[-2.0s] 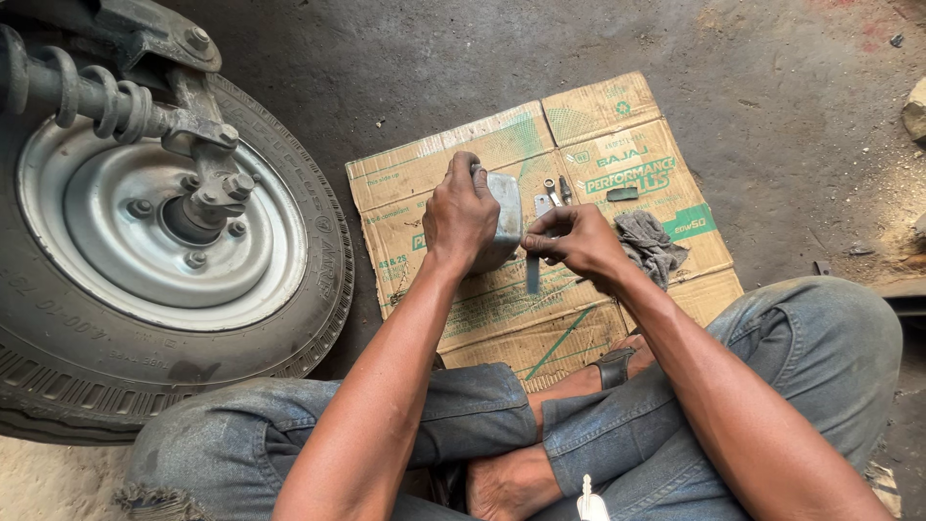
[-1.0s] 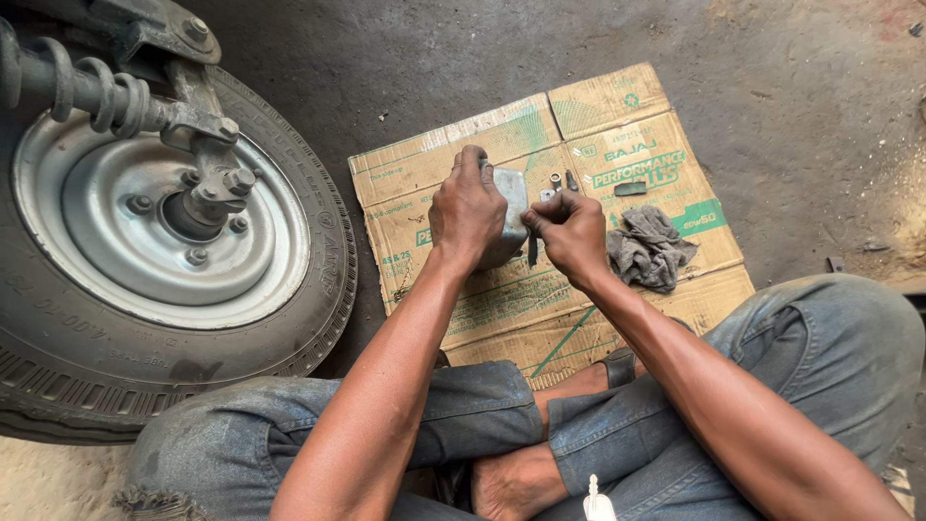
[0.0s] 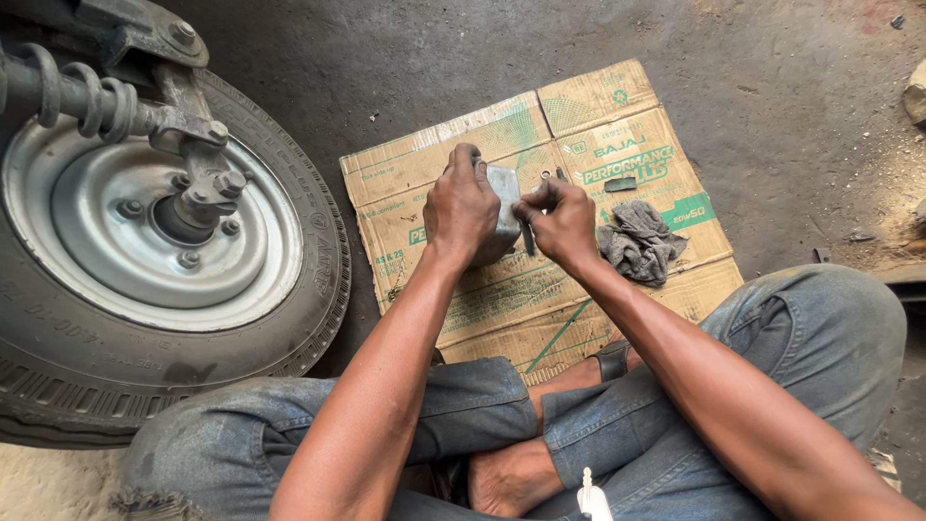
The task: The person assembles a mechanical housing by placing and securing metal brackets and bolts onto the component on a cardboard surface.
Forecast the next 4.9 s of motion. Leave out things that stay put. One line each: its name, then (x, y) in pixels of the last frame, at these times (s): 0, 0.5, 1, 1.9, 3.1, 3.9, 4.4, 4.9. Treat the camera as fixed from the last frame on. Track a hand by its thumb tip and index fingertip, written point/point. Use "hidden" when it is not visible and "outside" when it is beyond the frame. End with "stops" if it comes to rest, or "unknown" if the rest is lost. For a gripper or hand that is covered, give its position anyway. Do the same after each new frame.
flat metal blade with hole: (527, 234) (529, 232) (546, 229) (533, 248) stops
left hand: (481, 160)/(476, 153) (484, 158)/(478, 154) (490, 163)/(470, 145) (453, 174)/(451, 217) (469, 173)/(469, 215) (463, 181)/(471, 222) (475, 187)/(472, 237) (453, 184)/(465, 234)
right hand: (517, 206)/(527, 209) (518, 201)/(529, 203) (532, 181)/(544, 186) (536, 182)/(541, 178) (492, 199)/(500, 191) (512, 210)/(514, 199) (514, 203)/(530, 191) (503, 207)/(519, 199)

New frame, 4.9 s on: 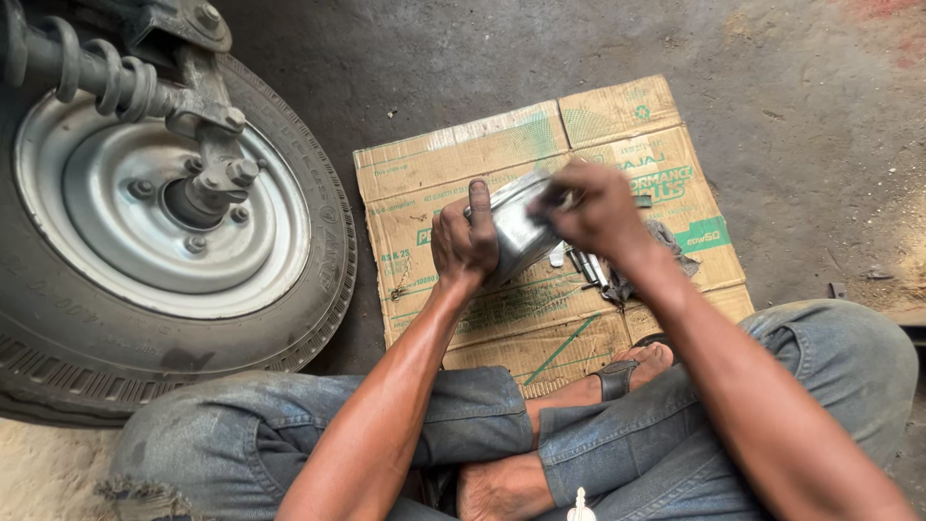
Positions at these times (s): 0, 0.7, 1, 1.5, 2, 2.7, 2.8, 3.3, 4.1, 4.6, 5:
silver metal housing: (518, 229) (523, 233) (518, 241) (529, 243) (527, 250) (535, 256) (530, 249) (514, 242) (566, 209) (588, 203) (597, 215)
left hand: (478, 183)/(485, 235) (493, 196)/(491, 236) (497, 199)/(497, 234) (508, 201)/(501, 237) (517, 210)/(509, 239) (519, 213)/(512, 236) (506, 206)/(503, 224) (497, 201)/(502, 231) (565, 196)/(546, 235) (583, 184)/(556, 214) (580, 197)/(557, 227)
right hand: (528, 210)/(544, 204) (526, 208)/(539, 202) (527, 202)/(536, 212) (559, 206)/(560, 215) (525, 232)/(543, 198) (526, 246)/(552, 178) (546, 224)/(579, 174) (552, 221)/(555, 198) (593, 238)/(598, 203) (603, 241)/(594, 197) (616, 229)/(604, 206)

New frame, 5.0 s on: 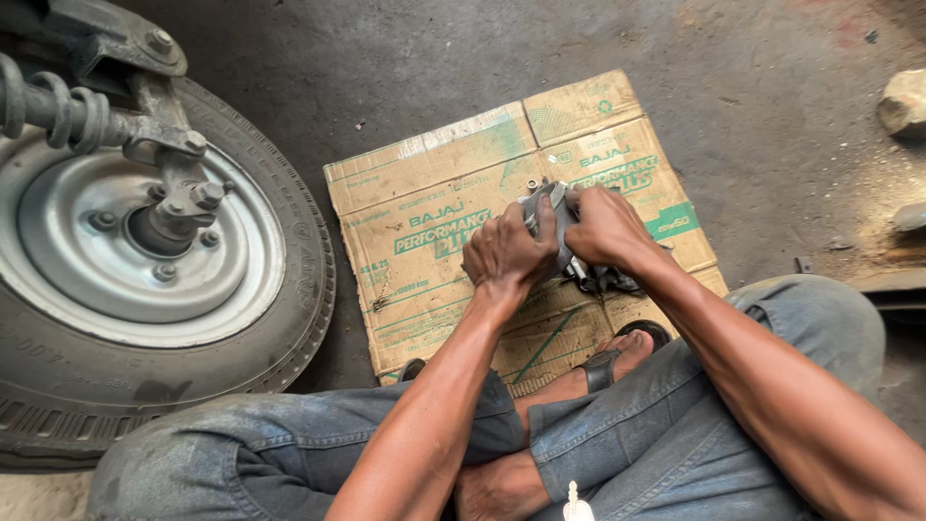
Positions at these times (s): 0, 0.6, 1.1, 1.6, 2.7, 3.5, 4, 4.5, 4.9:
silver metal housing: (550, 224) (511, 238) (440, 285) (379, 297) (379, 297) (379, 297) (379, 297) (435, 281) (461, 284)
flat metal blade with hole: (509, 256) (509, 256) (509, 256) (509, 256) (509, 256) (509, 256) (509, 256) (509, 256) (518, 226)
crumpled grey rag: (622, 272) (622, 272) (622, 272) (622, 272) (477, 229) (499, 194) (586, 195) (624, 225) (624, 225)
left hand: (544, 202)/(526, 233) (495, 227)/(491, 255) (418, 233)/(415, 233) (415, 179)/(426, 198) (428, 168)/(516, 174) (482, 179)/(535, 186) (442, 189)/(435, 173) (459, 210)/(453, 238) (457, 208)/(460, 236)
right hand: (582, 231)/(569, 209) (563, 240)/(550, 200) (503, 263)/(500, 226) (535, 206)/(535, 196) (492, 216)/(480, 195) (496, 163)/(503, 164) (563, 158)/(576, 149) (526, 238)/(546, 229) (532, 246)/(558, 241)

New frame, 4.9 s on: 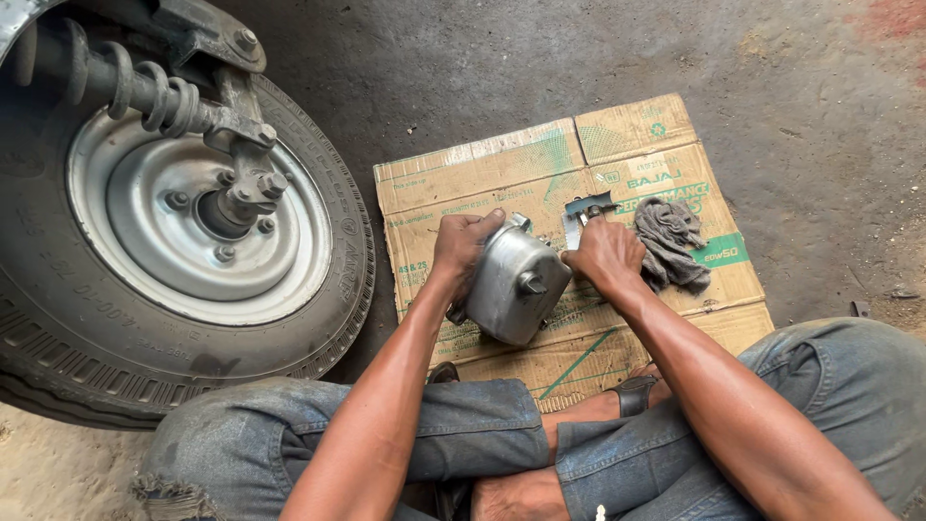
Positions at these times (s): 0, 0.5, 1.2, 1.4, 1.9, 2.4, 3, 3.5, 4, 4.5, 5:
silver metal housing: (514, 284) (511, 290) (513, 283) (511, 282) (512, 281) (518, 280) (514, 286) (521, 280) (517, 280) (532, 280) (548, 278)
flat metal blade with hole: (572, 233) (571, 238) (578, 230) (581, 224) (552, 194) (552, 195) (538, 201) (551, 183) (558, 183) (548, 181) (547, 178)
left hand: (500, 214)/(500, 241) (507, 217)/(500, 236) (500, 215)/(494, 234) (500, 213)/(494, 233) (505, 217)/(499, 236) (508, 218)/(496, 241) (505, 219)/(504, 235) (488, 196)/(520, 227) (483, 193)/(512, 233) (493, 184)/(517, 228) (491, 186)/(510, 225)
right hand: (568, 259)/(595, 256) (594, 257)/(602, 258) (594, 247)/(597, 251) (589, 244)/(595, 252) (541, 207)/(541, 200) (525, 216)/(522, 217) (517, 224)/(514, 222) (528, 204)/(530, 212) (533, 205)/(532, 209) (528, 203)/(527, 209) (522, 206)/(525, 215)

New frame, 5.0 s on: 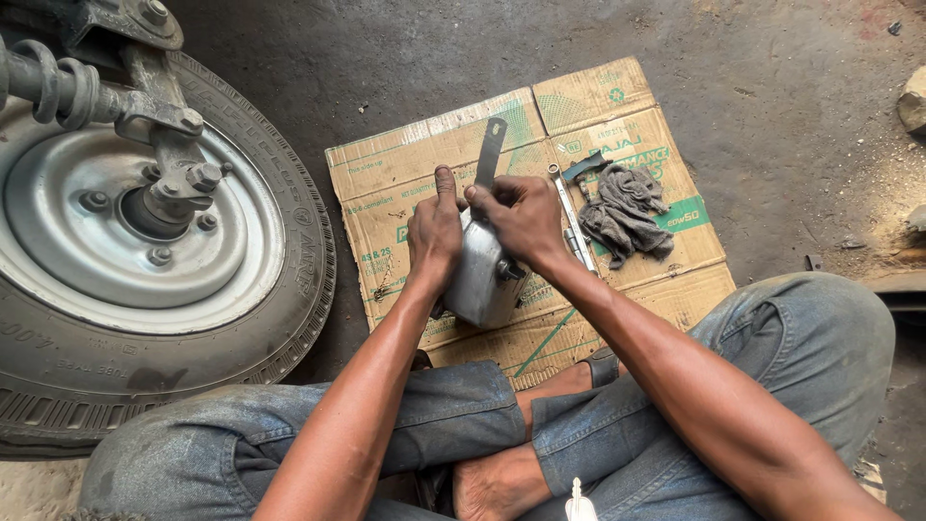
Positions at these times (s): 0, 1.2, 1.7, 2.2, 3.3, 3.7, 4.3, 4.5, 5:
silver metal housing: (485, 271) (492, 272) (494, 273) (499, 269) (504, 272) stops
flat metal blade with hole: (488, 159) (517, 165) (522, 161) (532, 154) (536, 157) (534, 159) (549, 165) (537, 172) (522, 177)
left hand: (442, 169)/(467, 209) (474, 188)/(477, 215) (487, 196)/(488, 217) (493, 193)/(500, 216) (495, 192)/(498, 210) (495, 193)/(498, 211) stops
right hand: (476, 189)/(480, 198) (496, 201)/(500, 199) (501, 199)/(503, 201) (510, 191)/(515, 197) (512, 189)/(512, 192) (509, 192)/(509, 196) (518, 194)/(521, 204) (508, 198)/(507, 207) (503, 204)/(503, 208)

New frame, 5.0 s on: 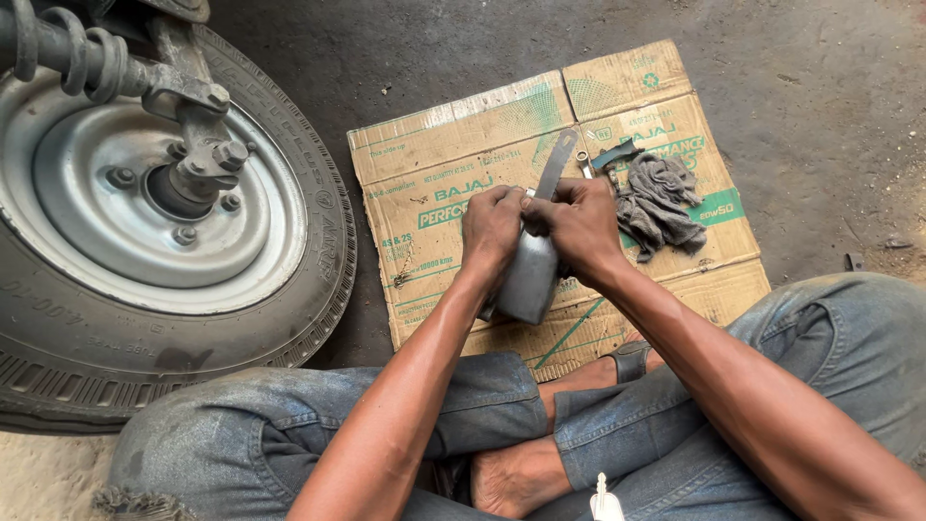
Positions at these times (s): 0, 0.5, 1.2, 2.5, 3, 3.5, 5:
silver metal housing: (528, 269) (537, 263) (531, 263) (517, 258) (513, 244) (512, 233) (511, 232)
flat metal blade with hole: (553, 168) (582, 159) (554, 148) (576, 149) (589, 153) (582, 160) (562, 158)
left hand: (519, 189)/(526, 202) (525, 187)/(528, 206) (521, 187)/(526, 208) (515, 168)/(505, 187) (551, 278)/(504, 183) (540, 190)/(506, 155) (538, 188)/(506, 159)
right hand: (532, 195)/(532, 199) (544, 183)/(548, 191) (541, 177)/(545, 180) (553, 175)/(551, 177) (566, 172)/(566, 177) (556, 181)/(557, 181) (545, 183)/(549, 180)

